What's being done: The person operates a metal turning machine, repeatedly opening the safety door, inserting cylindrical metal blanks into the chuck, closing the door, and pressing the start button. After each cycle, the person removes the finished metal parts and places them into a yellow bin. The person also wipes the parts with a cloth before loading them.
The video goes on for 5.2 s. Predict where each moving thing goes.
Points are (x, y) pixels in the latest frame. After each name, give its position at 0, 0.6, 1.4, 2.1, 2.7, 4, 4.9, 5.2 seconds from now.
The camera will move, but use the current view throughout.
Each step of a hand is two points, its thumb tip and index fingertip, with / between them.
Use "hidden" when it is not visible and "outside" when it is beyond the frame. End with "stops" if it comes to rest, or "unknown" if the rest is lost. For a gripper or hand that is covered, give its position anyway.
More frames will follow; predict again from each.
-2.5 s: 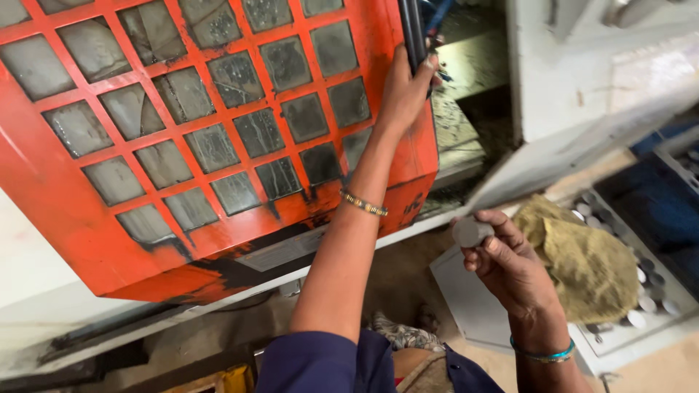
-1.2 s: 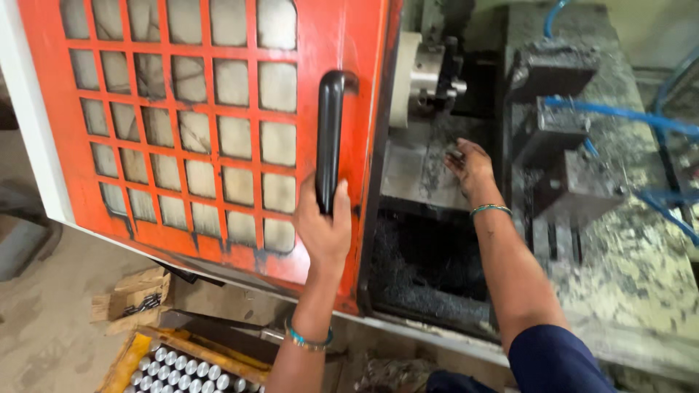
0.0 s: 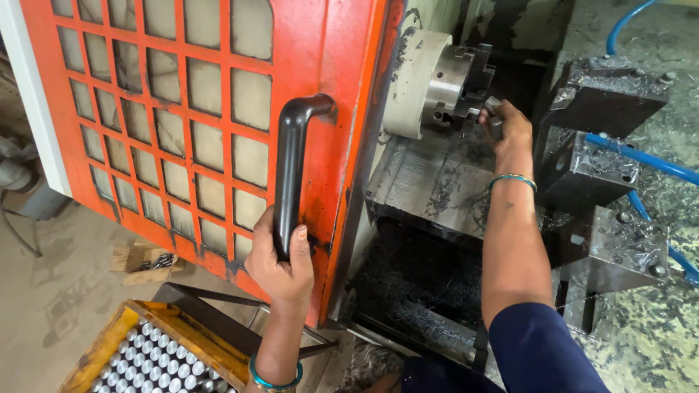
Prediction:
orange sliding safety door: (188, 139) (190, 141) (179, 148) (170, 149) (175, 160) (174, 111) (335, 149) (377, 168)
shiny machined metal cylinder: (473, 112) (482, 122) (487, 124) (493, 125) (493, 124) (477, 322) hidden hidden
left hand: (301, 223)/(280, 207) (305, 225)/(281, 210) (295, 234)/(268, 218) (284, 240)/(266, 222) (282, 241)/(265, 220) (308, 220)/(310, 211) (616, 384)/(612, 323) outside
right hand: (502, 94)/(498, 92) (491, 99)/(490, 93) (491, 94)/(487, 111) (488, 101)/(486, 109) (489, 100)/(489, 109) (490, 243)/(483, 238) outside outside

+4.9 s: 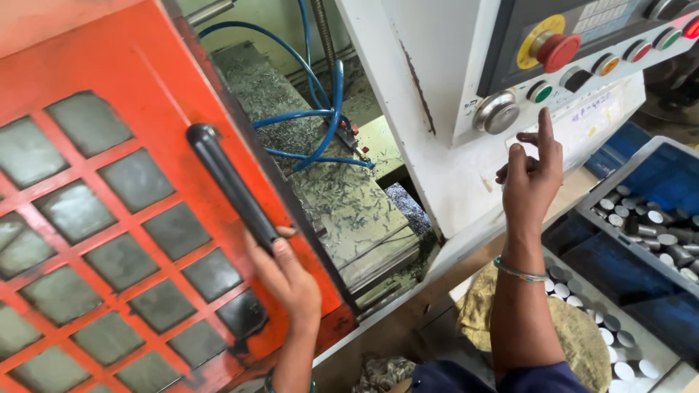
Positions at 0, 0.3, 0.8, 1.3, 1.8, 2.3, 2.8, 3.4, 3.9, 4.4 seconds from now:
orange sliding safety door: (44, 300) (95, 278) (134, 252) outside stops
shiny machined metal cylinder: hidden hidden (524, 178) (399, 279) outside outside outside outside outside outside
left hand: (279, 243)/(253, 220) (344, 210)/(310, 182) (379, 188)/(342, 163) (407, 313)/(380, 286) outside outside outside outside outside outside
right hand: (517, 148)/(544, 109) (522, 146)/(542, 99) (531, 148)/(544, 108) (385, 237)/(363, 244) (270, 348)/(244, 371) outside outside outside outside outside

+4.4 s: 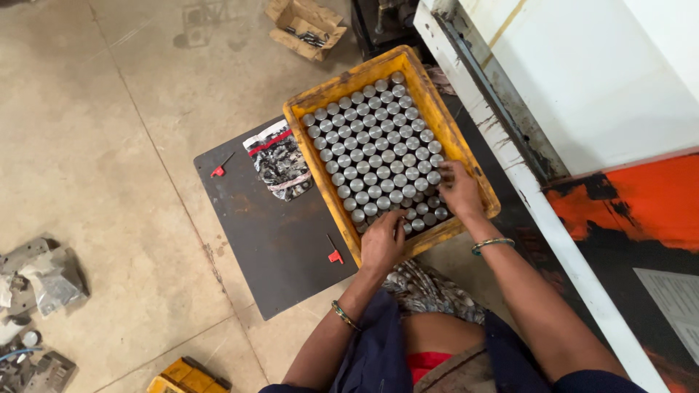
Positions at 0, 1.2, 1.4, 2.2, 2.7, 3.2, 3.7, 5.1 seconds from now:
left hand: (402, 222)/(404, 212) (521, 279)/(517, 243) (580, 306)/(579, 289) outside outside outside outside outside
right hand: (433, 176)/(436, 153) (640, 275)/(588, 220) outside/(681, 268) outside outside outside outside outside

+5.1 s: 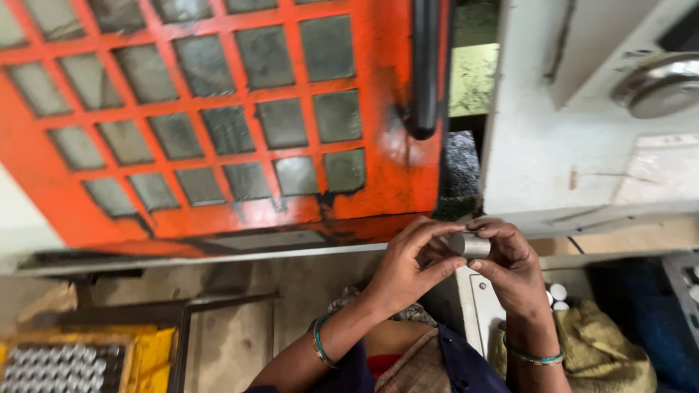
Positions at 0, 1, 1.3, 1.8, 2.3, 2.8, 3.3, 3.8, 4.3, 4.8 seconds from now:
orange sliding safety door: (173, 68) (173, 68) (173, 68) (173, 68) (173, 68) (173, 68) (173, 68) (173, 68) (198, 52) (202, 46)
cylindrical metal blank: (470, 245) (400, 225) (391, 228) (372, 219) (387, 212) (383, 191) (387, 201) (413, 190) (475, 198) outside
left hand: (462, 265)/(462, 227) (389, 316)/(412, 318) (390, 304)/(401, 305) (361, 311)/(378, 306) (322, 263)/(332, 264) (314, 312)/(329, 283) (304, 310)/(315, 286) (315, 281)/(330, 254) (470, 58)/(476, 36) (464, 61)/(465, 40)
right hand: (471, 263)/(481, 235) (393, 239)/(397, 210) (384, 239)/(388, 209) (370, 232)/(368, 200) (384, 227)/(384, 194) (377, 210)/(380, 173) (381, 217)/(386, 180) (403, 205)/(419, 172) (462, 211)/(489, 172) (428, 19)/outside

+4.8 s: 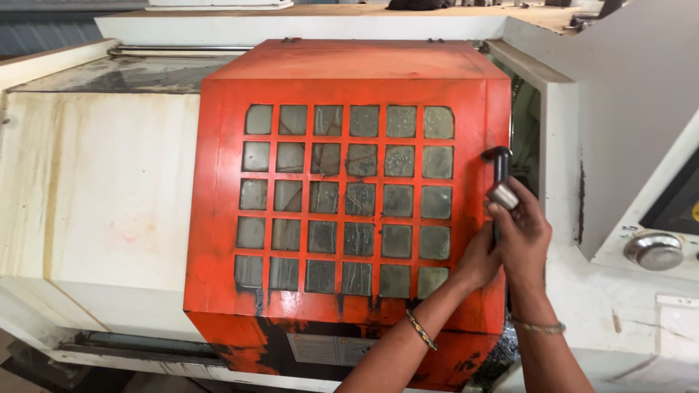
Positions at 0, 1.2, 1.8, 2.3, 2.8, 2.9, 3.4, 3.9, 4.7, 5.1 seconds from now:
cylindrical metal blank: (503, 196) (455, 183) (455, 183) (457, 183) stops
left hand: (511, 236)/(508, 224) (503, 249)/(508, 239) (506, 256)/(506, 240) (430, 158)/(417, 123) (433, 163)/(411, 125) (435, 162)/(409, 122) (434, 166)/(407, 125) (427, 161)/(398, 127) (412, 165)/(385, 128) (400, 164)/(372, 135)
right hand: (493, 205)/(508, 180) (450, 193)/(459, 172) (452, 194)/(459, 173) (454, 194)/(463, 173) (457, 195)/(465, 174) (458, 195)/(464, 174) (459, 196)/(466, 175) (460, 199)/(468, 176) (462, 200)/(472, 184) (460, 199)/(471, 184)

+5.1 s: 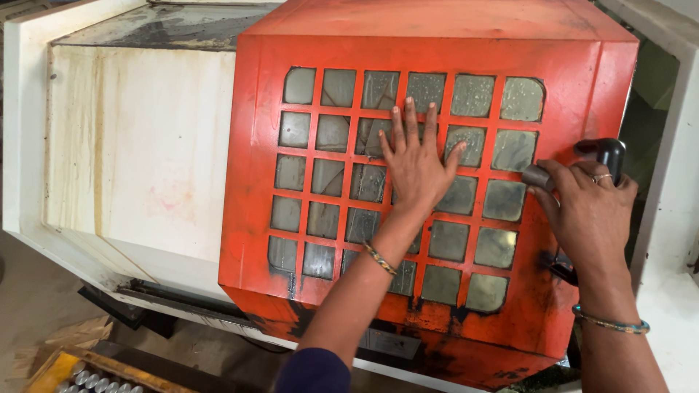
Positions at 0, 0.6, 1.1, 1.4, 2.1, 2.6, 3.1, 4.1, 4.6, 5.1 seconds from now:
left hand: (462, 143)/(431, 105) (436, 142)/(414, 93) (418, 136)/(397, 88) (413, 135)/(393, 89) (402, 132)/(389, 91) (400, 135)/(392, 96) (400, 135)/(392, 97) (401, 137)/(387, 110) stops

